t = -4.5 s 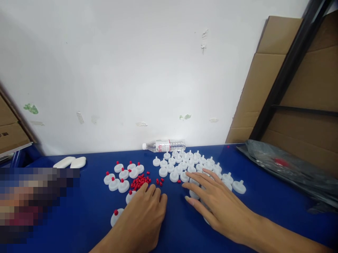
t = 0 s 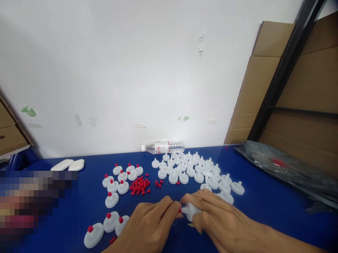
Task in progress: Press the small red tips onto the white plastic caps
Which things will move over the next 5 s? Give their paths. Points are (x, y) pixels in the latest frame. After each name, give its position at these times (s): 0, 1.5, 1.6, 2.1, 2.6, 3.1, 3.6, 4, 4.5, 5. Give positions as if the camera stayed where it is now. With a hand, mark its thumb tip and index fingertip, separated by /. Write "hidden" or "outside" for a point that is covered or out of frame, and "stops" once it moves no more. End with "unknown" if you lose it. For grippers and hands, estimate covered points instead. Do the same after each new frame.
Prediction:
white plastic cap: (192, 210) hidden hidden (97, 185) stops
white plastic cap: hidden (194, 205) (195, 205) (193, 208) (188, 203) (187, 205) (188, 206) (189, 208) (189, 208) (156, 173)
small red tip: (180, 209) hidden hidden (95, 178) stops
small red tip: (112, 240) (112, 240) (112, 240) hidden hidden hidden hidden (177, 206) (179, 208) (148, 172)
right hand: (204, 218)/(198, 229) (189, 203)/(191, 204) (189, 205)/(194, 208) (187, 215)/(188, 207) (191, 208)/(179, 199) (191, 213)/(178, 194) (192, 211)/(178, 198) (196, 217)/(183, 202) (204, 217)/(187, 215) (199, 209)/(183, 198)

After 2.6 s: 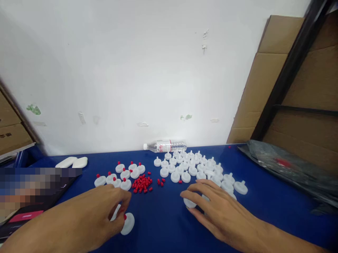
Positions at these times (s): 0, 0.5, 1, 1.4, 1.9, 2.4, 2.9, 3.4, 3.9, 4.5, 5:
white plastic cap: (190, 202) (189, 204) (190, 204) (191, 206) (191, 207) (159, 171) (136, 170) (120, 170) (122, 170) (121, 174) (121, 175)
small red tip: hidden hidden hidden (180, 205) (181, 207) (151, 170) hidden hidden hidden hidden hidden
left hand: (117, 210)/(116, 219) (170, 200)/(180, 200) (178, 209)/(186, 207) (177, 207)/(182, 209) (176, 210)/(183, 223) (152, 172)/(154, 171) (115, 161)/(111, 169) (119, 164)/(117, 170) (122, 164)/(122, 170) (122, 168)/(120, 174) (131, 162)/(132, 164)
right hand: (193, 206)/(181, 198) (193, 211)/(180, 193) (194, 209)/(180, 196) (198, 216)/(186, 200) (207, 215)/(190, 214) (201, 207)/(186, 196) (203, 208)/(184, 204) (202, 212)/(183, 205) (200, 211)/(183, 209) (199, 209)/(183, 207) (191, 201)/(181, 180)

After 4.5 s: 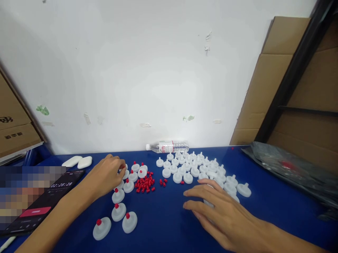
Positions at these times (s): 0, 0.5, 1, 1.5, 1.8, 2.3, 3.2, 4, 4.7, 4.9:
white plastic cap: (188, 179) (188, 179) (189, 192) (189, 209) (190, 207) (195, 205) (205, 201) (203, 192) (206, 199) (205, 198)
small red tip: (182, 183) (182, 183) (182, 183) (182, 183) (182, 183) hidden hidden hidden (192, 197) hidden
left hand: (125, 167)/(124, 173) (134, 161)/(136, 164) (165, 195)/(171, 196) (170, 209)/(177, 196) (175, 203)/(182, 193) (178, 188)/(181, 190) (182, 194)/(191, 187) (190, 195)/(195, 192) (186, 197)/(189, 212) (190, 196)/(191, 209)
right hand: (201, 209)/(186, 207) (193, 201)/(184, 181) (193, 203)/(183, 191) (192, 219)/(183, 214) (193, 218)/(184, 216) (190, 228)/(185, 219) (198, 207)/(187, 191) (199, 199)/(190, 178) (202, 206)/(190, 189) (203, 205)/(194, 187)

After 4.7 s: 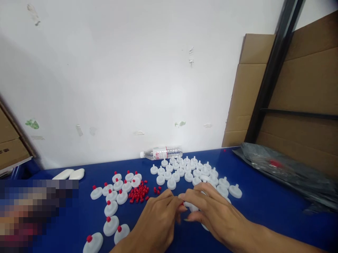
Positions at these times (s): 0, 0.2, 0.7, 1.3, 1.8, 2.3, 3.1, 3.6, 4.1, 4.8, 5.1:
white plastic cap: (191, 205) (192, 204) (144, 161) (124, 173) stops
white plastic cap: hidden hidden hidden hidden hidden hidden (190, 204) (190, 205) (188, 201) (186, 209) (182, 200)
small red tip: (183, 204) hidden hidden hidden (123, 168) stops
small red tip: hidden hidden hidden hidden hidden hidden (167, 187) (182, 203) (179, 200) (176, 196) (174, 194)
left hand: (177, 204)/(181, 220) (181, 203)/(183, 216) (138, 163)/(141, 164) (120, 167)/(124, 171) (155, 186)/(157, 186) (154, 192)/(158, 194) (166, 189)/(173, 192) (183, 206)/(187, 207) (180, 201)/(183, 206) (178, 205)/(184, 213) (176, 193)/(180, 196)
right hand: (192, 212)/(180, 196) (193, 211)/(183, 194) (191, 210)/(180, 188) (186, 206)/(187, 198) (183, 223)/(185, 219) (186, 225)/(179, 212) (190, 214)/(175, 191) (190, 213)/(175, 187) (189, 211)/(176, 186) (194, 213)/(178, 197) (190, 214)/(180, 187)

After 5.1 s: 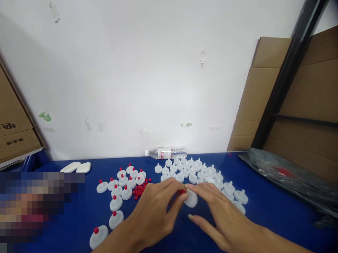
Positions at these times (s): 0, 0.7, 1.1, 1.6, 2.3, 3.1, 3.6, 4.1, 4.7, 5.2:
white plastic cap: (191, 199) hidden hidden (93, 211) stops
white plastic cap: (176, 184) (176, 184) (173, 183) (177, 200) (178, 187) (178, 180) (176, 180) hidden hidden hidden
small red tip: (182, 193) hidden hidden (90, 204) stops
right hand: (197, 214)/(188, 187) (188, 215)/(175, 192) (182, 209)/(170, 190) (181, 213)/(172, 205) (178, 193)/(173, 185) (180, 189)/(182, 182) (179, 192)/(174, 183) (180, 188)/(173, 178) (180, 199)/(174, 194) (178, 202)/(174, 195)

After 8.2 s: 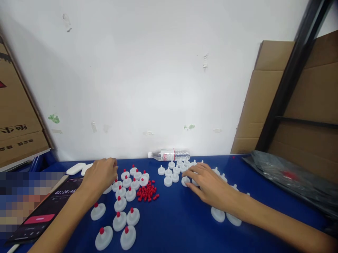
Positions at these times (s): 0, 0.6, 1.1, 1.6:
white plastic cap: (107, 188) (114, 179) stops
white plastic cap: (186, 181) (185, 193) (182, 193) (183, 188)
left hand: (115, 166)/(116, 168) (157, 196)/(159, 199) (167, 183)/(173, 185) (174, 186)/(178, 188)
right hand: (188, 182)/(183, 178) (189, 197)/(178, 192) (181, 200)/(175, 192) (182, 197)/(180, 186)

